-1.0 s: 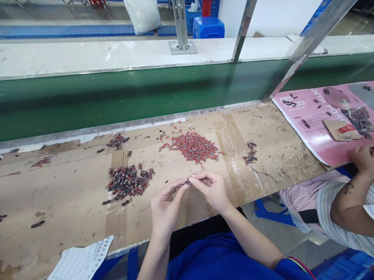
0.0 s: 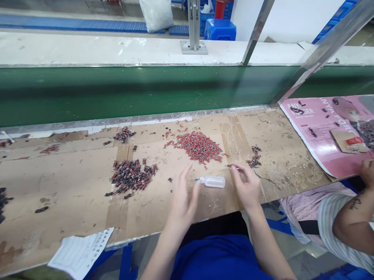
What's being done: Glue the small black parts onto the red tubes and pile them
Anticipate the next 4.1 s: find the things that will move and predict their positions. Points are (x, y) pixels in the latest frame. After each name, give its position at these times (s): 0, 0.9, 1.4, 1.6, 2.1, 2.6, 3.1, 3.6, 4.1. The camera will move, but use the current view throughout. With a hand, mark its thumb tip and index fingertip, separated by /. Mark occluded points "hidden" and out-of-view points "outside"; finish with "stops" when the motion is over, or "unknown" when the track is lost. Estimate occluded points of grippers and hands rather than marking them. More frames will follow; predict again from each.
clear glue bottle with blue tip: (212, 182) (212, 175) (200, 176) (199, 176) (200, 176) (198, 176) (206, 178) stops
small black part: (170, 180) (178, 180) (181, 181) (181, 181) (181, 181) (181, 181) (174, 178) (180, 179) (183, 177)
left hand: (198, 181)/(192, 165) (177, 180)/(181, 180) (178, 179)/(180, 182) (178, 179)/(181, 182) (177, 179)/(180, 182) (176, 180)/(180, 182) (170, 179)/(174, 179) (176, 181)/(180, 179) (180, 180)/(183, 177)
right hand: (235, 167)/(230, 164) (205, 178)/(207, 173) (197, 174)/(197, 179) (196, 175)/(196, 180) (198, 174)/(197, 179) (196, 175)/(196, 181) (205, 178)/(213, 167) (207, 167)/(207, 167) (188, 174)/(181, 175)

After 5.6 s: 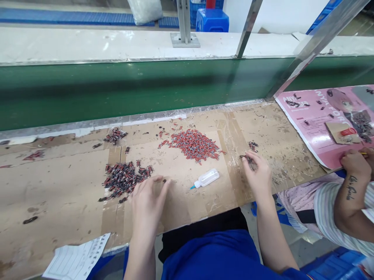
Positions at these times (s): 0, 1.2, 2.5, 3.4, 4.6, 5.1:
clear glue bottle with blue tip: (206, 179) (195, 176) (199, 176) (200, 182) stops
small black part: (164, 180) (178, 183) (177, 182) (176, 179) (182, 179) (187, 178)
left hand: (169, 179)/(163, 179) (174, 182)/(178, 183) (174, 183)/(177, 184) (174, 183)/(176, 181) (181, 181)/(183, 179) (188, 180)/(189, 177)
right hand: (243, 157)/(241, 154) (193, 174)/(193, 176) (198, 172)/(197, 175) (204, 164)/(199, 164) (185, 177)/(180, 179) (189, 178)/(184, 176)

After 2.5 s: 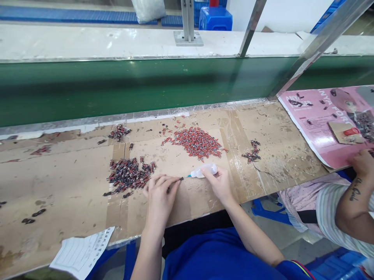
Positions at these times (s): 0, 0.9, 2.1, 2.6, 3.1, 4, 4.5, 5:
clear glue bottle with blue tip: (204, 171) (205, 177) (205, 177) (205, 177) (205, 177) (201, 173) (197, 174) (197, 174)
small black part: (181, 179) (179, 176) (186, 175) (190, 175) (235, 151) stops
small red tube: hidden hidden (187, 174) (192, 174) (236, 148) stops
small black part: hidden hidden hidden hidden (168, 186) (176, 181) stops
left hand: (177, 179)/(180, 181) (178, 179)/(180, 178) (185, 178)/(186, 176) (192, 176)/(192, 174) (171, 186)/(167, 185) (176, 183)/(175, 178) stops
right hand: (202, 169)/(200, 172) (207, 161)/(202, 162) (189, 174)/(183, 176) (193, 174)/(188, 173) (216, 177)/(214, 163) (196, 173)/(196, 174) (193, 172)/(199, 180) (194, 172)/(198, 179)

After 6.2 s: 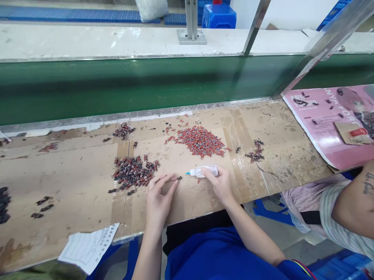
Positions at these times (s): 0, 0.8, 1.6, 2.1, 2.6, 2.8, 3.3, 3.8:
clear glue bottle with blue tip: (205, 171) (200, 163) stops
small black part: (179, 178) (178, 180) (188, 178) (190, 176) (205, 174) (224, 161) hidden hidden
small red tube: (199, 181) (195, 180) (191, 175) (192, 175) (207, 174) (227, 160) hidden hidden
left hand: (175, 180)/(175, 176) (176, 181)/(179, 179) (191, 180)/(191, 176) (195, 178)/(195, 174) (204, 180)/(200, 166) (196, 182)/(175, 158) (65, 192)/(59, 185) (74, 198)/(79, 199)
right hand: (200, 169)/(201, 172) (194, 180)/(192, 182) (192, 177)/(188, 177) (194, 176)/(190, 175) (209, 175)/(204, 176) (231, 161)/(228, 161) (217, 163)/(217, 148) (203, 169)/(202, 155)

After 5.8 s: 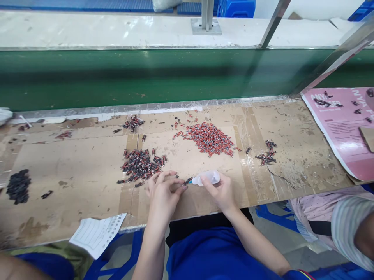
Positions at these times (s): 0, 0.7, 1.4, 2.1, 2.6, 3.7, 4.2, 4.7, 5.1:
clear glue bottle with blue tip: (206, 178) (205, 178) (221, 181) (220, 184) (220, 184) (220, 184) (220, 184) (220, 184) (230, 179)
small black part: (185, 183) (185, 183) (185, 183) (186, 180) (198, 177) (201, 177) (212, 174) (259, 148) (259, 148)
small red tube: hidden hidden hidden hidden (203, 171) (203, 175) (214, 174) (258, 145) (258, 145)
small black part: hidden hidden (182, 180) (182, 180) (182, 180) (182, 180) (182, 180) (195, 178) (203, 178)
left hand: (183, 181)/(182, 184) (184, 181)/(182, 184) (182, 181)/(180, 184) (184, 185)/(181, 180) (201, 182)/(196, 177) (206, 183)/(202, 177) (216, 181)/(210, 167) (191, 179)/(197, 178) (199, 179)/(202, 179)
right hand: (200, 177)/(202, 182) (201, 176)/(201, 181) (216, 181)/(218, 175) (209, 154)/(206, 159) (206, 172)/(202, 171) (204, 179)/(203, 177) (222, 173)/(213, 173) (223, 186)/(225, 167) (223, 188)/(223, 173)

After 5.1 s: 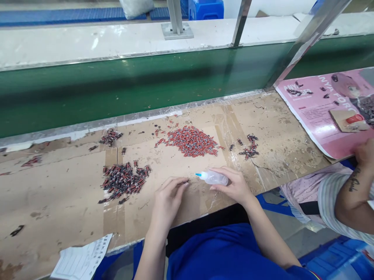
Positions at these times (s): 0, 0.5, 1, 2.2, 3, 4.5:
clear glue bottle with blue tip: (213, 178) (209, 173) (205, 170) (201, 171) (214, 172) (214, 172)
left hand: (185, 183)/(189, 182) (182, 185)/(183, 180) (182, 182)/(184, 177) (180, 179)/(182, 179) (177, 180)/(180, 179) (182, 183)/(185, 178)
right hand: (208, 188)/(207, 173) (203, 176)/(204, 171) (202, 168)/(204, 174) (197, 171)/(198, 173) (224, 155)/(227, 150) (187, 177)/(183, 178)

